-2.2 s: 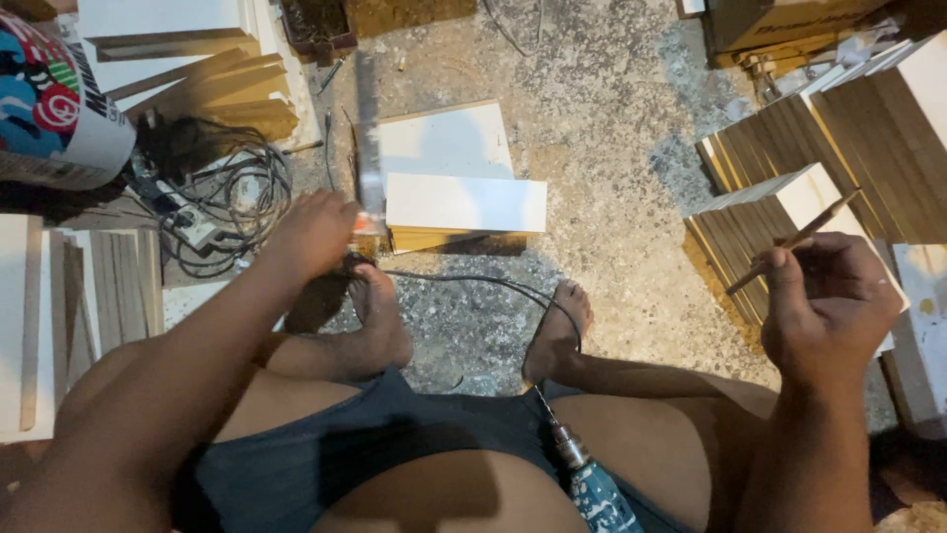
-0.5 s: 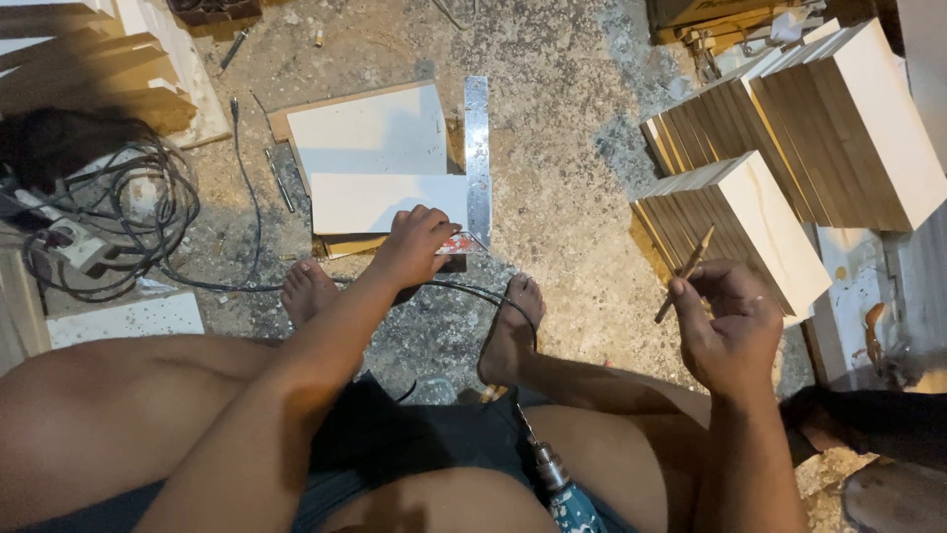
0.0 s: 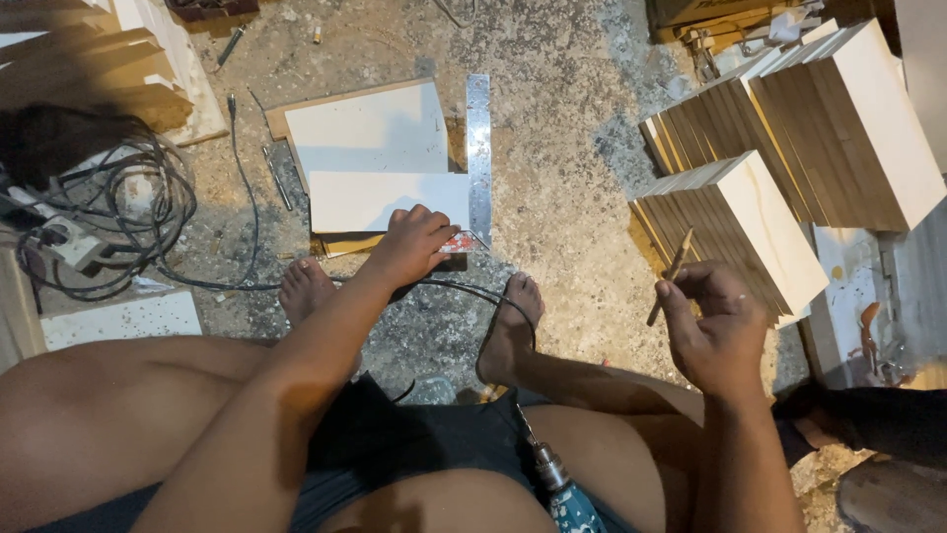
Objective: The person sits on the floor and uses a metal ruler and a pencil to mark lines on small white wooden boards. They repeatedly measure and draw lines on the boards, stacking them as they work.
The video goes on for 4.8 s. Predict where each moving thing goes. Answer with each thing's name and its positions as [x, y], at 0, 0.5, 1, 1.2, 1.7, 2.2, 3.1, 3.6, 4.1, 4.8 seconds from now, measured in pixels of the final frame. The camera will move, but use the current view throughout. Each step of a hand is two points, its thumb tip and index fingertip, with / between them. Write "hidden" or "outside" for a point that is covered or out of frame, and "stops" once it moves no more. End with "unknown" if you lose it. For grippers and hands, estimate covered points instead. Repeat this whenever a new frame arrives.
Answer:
wooden pencil: [670, 277] [566, 249] [503, 211] [509, 214] [510, 214] [512, 214] [496, 207] [485, 209] [477, 206] [485, 217]
left hand: [445, 256]/[453, 231] [448, 255]/[455, 230] [444, 260]/[453, 234] [444, 260]/[454, 233] [440, 260]/[448, 234] [440, 262]/[448, 235] [437, 261]/[440, 237] [437, 261]/[439, 237] stops
right hand: [667, 285]/[677, 281] [561, 266]/[566, 260] [481, 225]/[494, 221] [480, 227]/[494, 221] [484, 226]/[498, 220] [485, 223]/[498, 220] [482, 211]/[481, 213] [475, 211]/[475, 214] [469, 214]/[473, 216] [476, 206]/[473, 198]

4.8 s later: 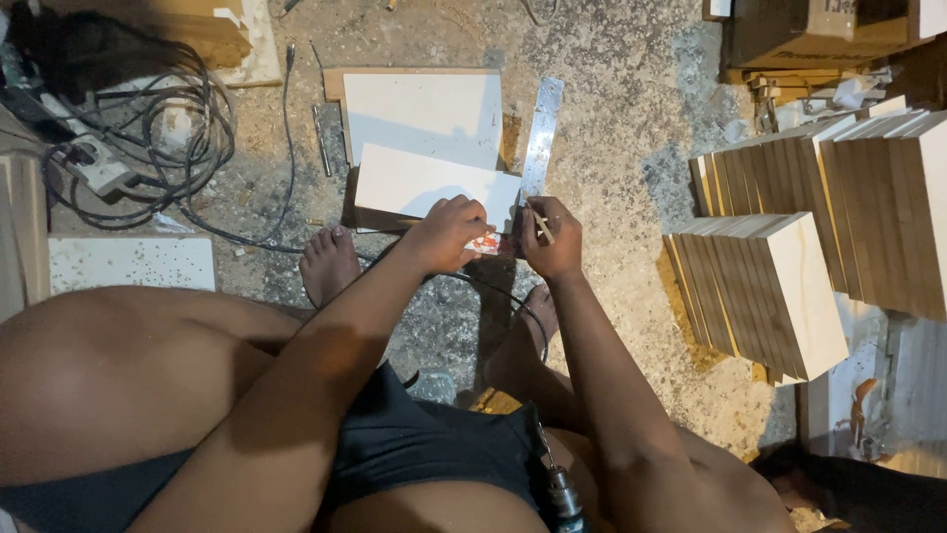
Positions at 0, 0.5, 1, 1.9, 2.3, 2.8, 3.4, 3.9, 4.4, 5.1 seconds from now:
metal try square ruler: [534, 175] [534, 172] [535, 173] [528, 166] [438, 139] [404, 137] [399, 139] [391, 138] stops
wooden pencil: [540, 222] [533, 219] [534, 222] [616, 199] [480, 215] [460, 213] [448, 226] [449, 223] [453, 218] [443, 182]
left hand: [475, 256]/[480, 236] [475, 255]/[481, 235] [477, 257]/[484, 236] [497, 244]/[492, 205] [444, 227]/[435, 202] [373, 220]/[373, 199] [384, 184]/[371, 170] [381, 183]/[367, 175] stops
right hand: [534, 209]/[531, 200] [525, 208]/[525, 200] [529, 208]/[526, 200] [600, 176]/[605, 167] [440, 241]/[458, 203] [454, 247]/[451, 207] [440, 240]/[440, 224] [438, 241]/[437, 218] [438, 240]/[441, 215] [424, 186]/[426, 199]

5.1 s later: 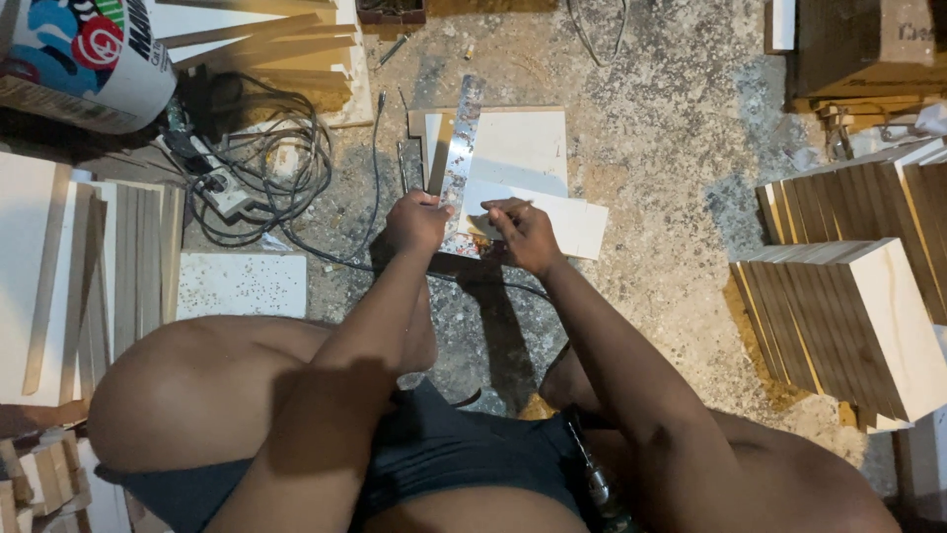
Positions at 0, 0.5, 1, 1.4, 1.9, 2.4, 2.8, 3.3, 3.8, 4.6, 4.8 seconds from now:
metal try square ruler: [457, 169] [456, 169] [457, 169] [457, 168] [457, 170] [457, 170] [459, 168] [458, 170] [466, 178] [378, 3] outside
wooden pencil: [506, 206] [493, 189] [489, 192] [488, 200] [493, 218] [484, 216] [487, 210] [551, 210] [626, 222] [529, 186] [524, 185]
left hand: [448, 213]/[437, 206] [448, 210]/[438, 204] [448, 210]/[437, 205] [448, 210]/[438, 205] [447, 211]/[436, 205] [447, 211]/[438, 207] [447, 211]/[438, 206] [449, 208]/[437, 203] [458, 207]/[442, 203] [371, 34]/[347, 58] [381, 7]/[356, 37]
right hand: [489, 209]/[490, 221] [480, 197]/[478, 206] [476, 201]/[472, 208] [472, 211]/[473, 212] [483, 213]/[484, 202] [477, 211]/[476, 200] [482, 204]/[478, 191] [540, 197]/[530, 183] [623, 206]/[612, 193] [522, 257]/[525, 189] [522, 252]/[518, 194]

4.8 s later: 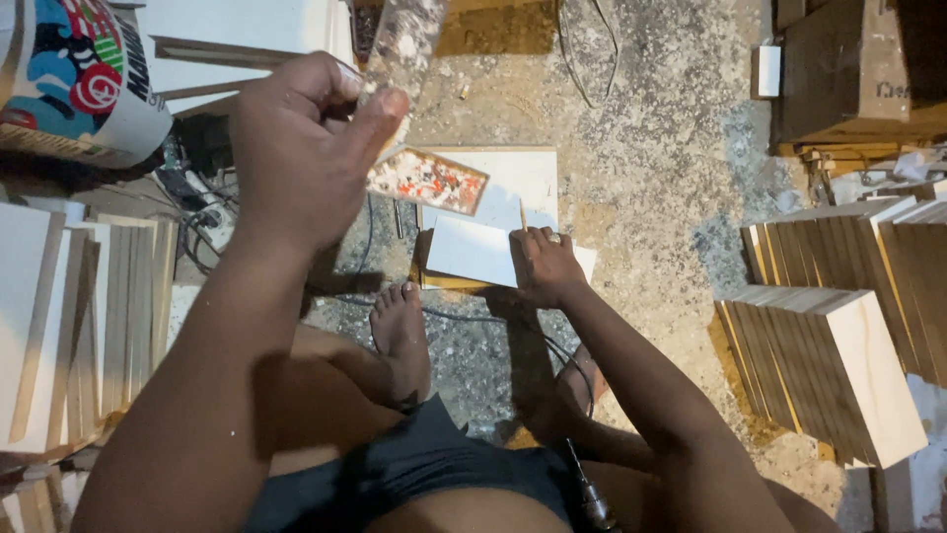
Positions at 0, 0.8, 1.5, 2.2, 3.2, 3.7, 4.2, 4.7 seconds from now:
metal try square ruler: [397, 74] [410, 18] [473, 111] [469, 210] [459, 218] stops
wooden pencil: [524, 225] [495, 162] [569, 213] [492, 288] stops
small white wooden board: [512, 258] [481, 178] [494, 181] stops
left hand: [393, 96]/[369, 124] [401, 71]/[377, 95] [464, 153]/[446, 158] [449, 249]/[439, 244] [444, 258]/[433, 245] stops
right hand: [519, 290]/[518, 233] [502, 215]/[487, 161] [523, 222]/[549, 177] [476, 300]/[476, 277] [472, 295]/[478, 280] [473, 297]/[477, 284] [476, 290]/[479, 281] [470, 295]/[480, 283]

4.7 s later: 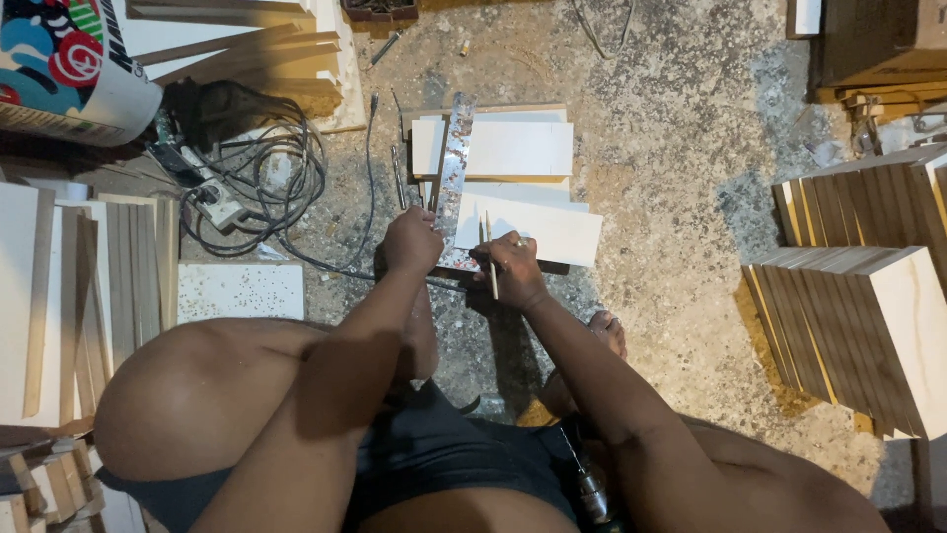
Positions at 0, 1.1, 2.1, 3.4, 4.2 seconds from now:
wooden pencil: [491, 256] [489, 209] [479, 212] [476, 235] [490, 258]
right hand: [470, 271]/[481, 258] [475, 216]/[474, 220] [470, 223]/[469, 223] [465, 224]/[467, 214] [488, 267]/[481, 257]

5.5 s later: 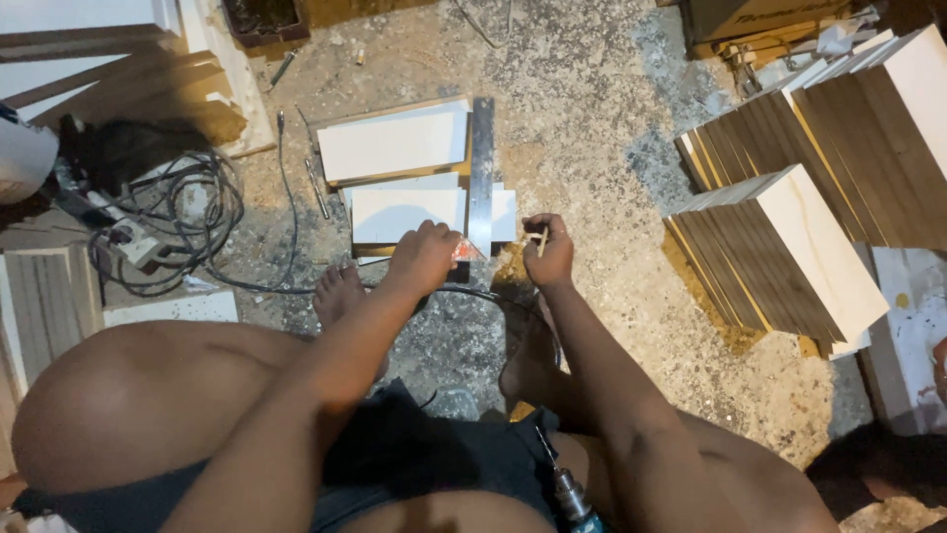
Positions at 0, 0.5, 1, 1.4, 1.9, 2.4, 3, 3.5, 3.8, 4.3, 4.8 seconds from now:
wooden pencil: [543, 240] [528, 237] [528, 237] [530, 238] [529, 239] [527, 239] [522, 239] [521, 240] [518, 242] [514, 247] [531, 195]
left hand: [452, 265]/[453, 241] [457, 261]/[462, 239] [462, 265]/[471, 241] stops
right hand: [532, 244]/[534, 222] [514, 239]/[524, 219] [514, 237]/[523, 219] [517, 238]/[524, 219] [516, 237]/[524, 223] [507, 235]/[522, 223] [507, 235]/[523, 223] [506, 235]/[519, 224] [505, 237]/[515, 227] [508, 233]/[508, 229] [521, 193]/[515, 186]

